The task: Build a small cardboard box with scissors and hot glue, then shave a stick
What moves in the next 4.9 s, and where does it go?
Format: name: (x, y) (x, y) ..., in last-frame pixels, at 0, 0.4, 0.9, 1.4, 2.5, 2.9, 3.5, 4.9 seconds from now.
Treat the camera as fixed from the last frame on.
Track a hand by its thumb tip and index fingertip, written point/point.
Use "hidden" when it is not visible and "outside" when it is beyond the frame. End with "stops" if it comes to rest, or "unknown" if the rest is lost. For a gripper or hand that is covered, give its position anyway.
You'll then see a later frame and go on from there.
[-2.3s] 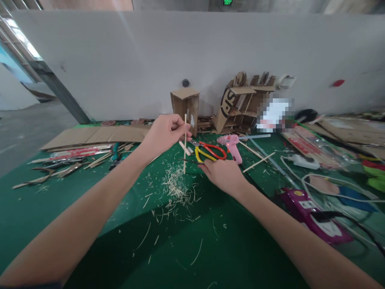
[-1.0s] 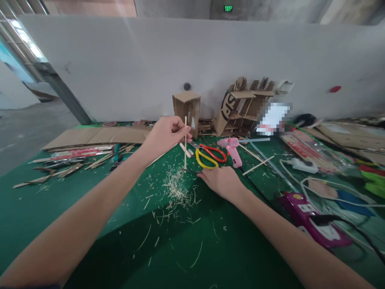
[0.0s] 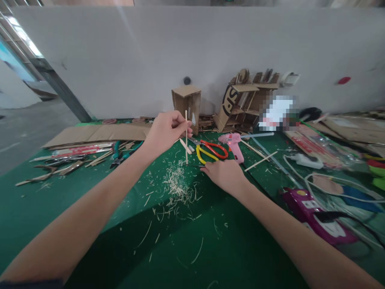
right hand: (204, 168)/(213, 170) (205, 167)/(208, 170) (203, 161)/(206, 164) (201, 163)/(207, 165) (200, 164)/(207, 166) (198, 167)/(205, 169) (197, 169)/(205, 172) (198, 166)/(205, 168)

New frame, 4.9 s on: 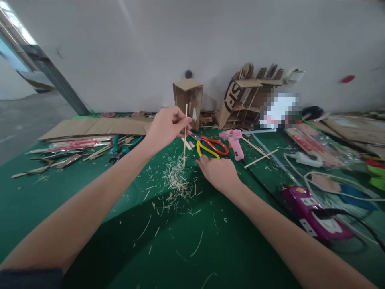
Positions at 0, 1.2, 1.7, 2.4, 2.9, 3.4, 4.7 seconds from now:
small dark craft knife: (196, 161) (195, 171) (200, 156) (206, 161) (214, 160) (211, 161) (202, 161)
left hand: (191, 120)/(187, 125) (185, 110)/(181, 115) (191, 119)/(188, 125) (186, 117)/(185, 123) (186, 117)/(188, 123) (186, 118)/(190, 123) (191, 119)/(194, 125)
right hand: (198, 162)/(205, 164) (198, 171)/(206, 174) (203, 158)/(210, 160) (210, 163)/(207, 167) (213, 161)/(206, 156) (218, 167)/(205, 158) (207, 164)/(207, 165)

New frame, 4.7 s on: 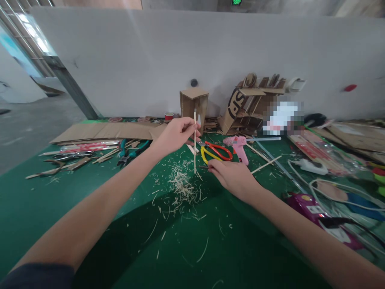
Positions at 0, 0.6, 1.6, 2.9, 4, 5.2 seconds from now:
small dark craft knife: (207, 166) (203, 157) (203, 158) (204, 154) stops
right hand: (212, 169)/(212, 170) (208, 164)/(205, 159) (213, 164)/(204, 157) (214, 161)/(206, 155) (216, 162)/(208, 155) (213, 161)/(206, 153)

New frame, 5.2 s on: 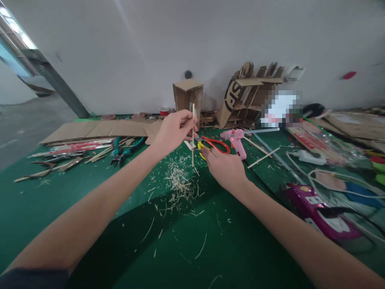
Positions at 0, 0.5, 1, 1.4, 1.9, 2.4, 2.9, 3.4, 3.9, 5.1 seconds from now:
small dark craft knife: (200, 149) (201, 151) (201, 152) (201, 151) (201, 155) (200, 149) (198, 149) (198, 153) (195, 154) (193, 165)
right hand: (210, 155)/(203, 148) (209, 157)/(205, 152) (209, 157)/(203, 150) (208, 156)/(203, 149) (207, 161)/(202, 154) (205, 155)/(202, 150) (207, 157)/(199, 149) (206, 160)/(199, 152) (207, 162)/(196, 155) (204, 169)/(194, 166)

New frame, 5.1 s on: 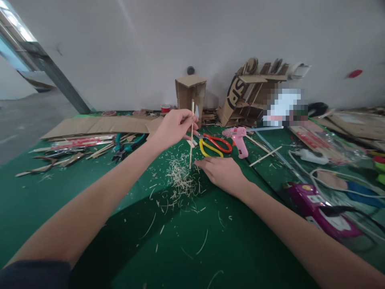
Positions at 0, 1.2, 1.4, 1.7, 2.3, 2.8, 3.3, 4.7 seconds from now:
right hand: (206, 166)/(195, 164) (207, 162)/(196, 160) (203, 165)/(195, 161) (202, 161)/(197, 157) (199, 159)/(201, 159) (198, 160)/(203, 163) (197, 160)/(202, 161) (196, 167)/(200, 168)

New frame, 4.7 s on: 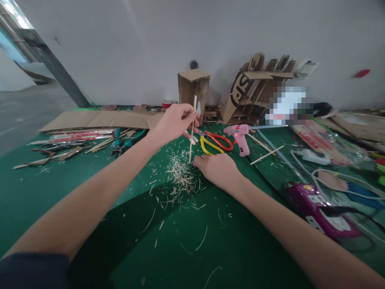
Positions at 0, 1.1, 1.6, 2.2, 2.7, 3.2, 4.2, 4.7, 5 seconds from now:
small dark craft knife: (193, 163) (196, 157) (194, 163) (193, 163) (197, 152) (198, 147) (194, 162) (199, 145) (195, 159)
right hand: (196, 164)/(200, 165) (197, 157)/(202, 160) (197, 165)/(201, 165) (196, 165)/(200, 165) (197, 154)/(201, 156) (202, 147)/(207, 150) (196, 163)/(201, 164) (201, 146)/(205, 148) (197, 160)/(202, 163)

